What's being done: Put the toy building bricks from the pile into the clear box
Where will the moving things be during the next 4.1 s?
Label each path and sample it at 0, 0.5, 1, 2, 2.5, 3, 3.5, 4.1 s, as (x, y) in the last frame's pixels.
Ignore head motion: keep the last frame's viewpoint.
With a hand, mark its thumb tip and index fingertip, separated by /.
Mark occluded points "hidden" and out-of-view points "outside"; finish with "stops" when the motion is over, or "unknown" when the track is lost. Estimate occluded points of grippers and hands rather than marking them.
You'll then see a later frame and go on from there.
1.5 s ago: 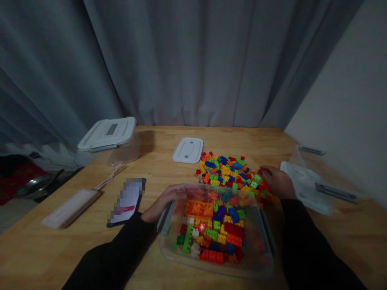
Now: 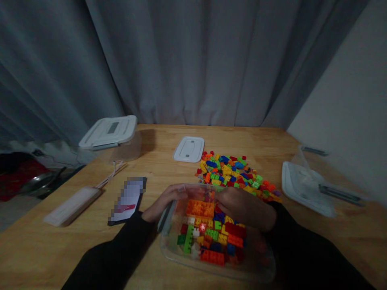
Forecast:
right hand: (219, 203)/(217, 207) (218, 205)/(219, 210) (219, 208)/(221, 212) (224, 209)/(224, 214) (223, 223)/(222, 219) (222, 217)/(223, 217) (222, 214)/(220, 219) (242, 169)/(241, 168)

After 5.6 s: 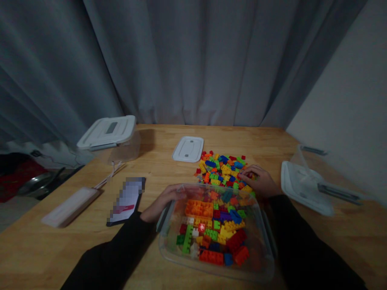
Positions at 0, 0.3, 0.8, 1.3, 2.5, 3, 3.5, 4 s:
left hand: (186, 196)/(201, 190) (187, 197)/(201, 190) (187, 196)/(200, 191) (188, 196)/(202, 189) (196, 170)/(197, 168) (197, 172)/(198, 173) stops
right hand: (241, 176)/(243, 176) (242, 174)/(244, 175) (238, 192)/(240, 190) (236, 194)/(235, 189) (246, 200)/(247, 204) (246, 199)/(245, 200) unknown

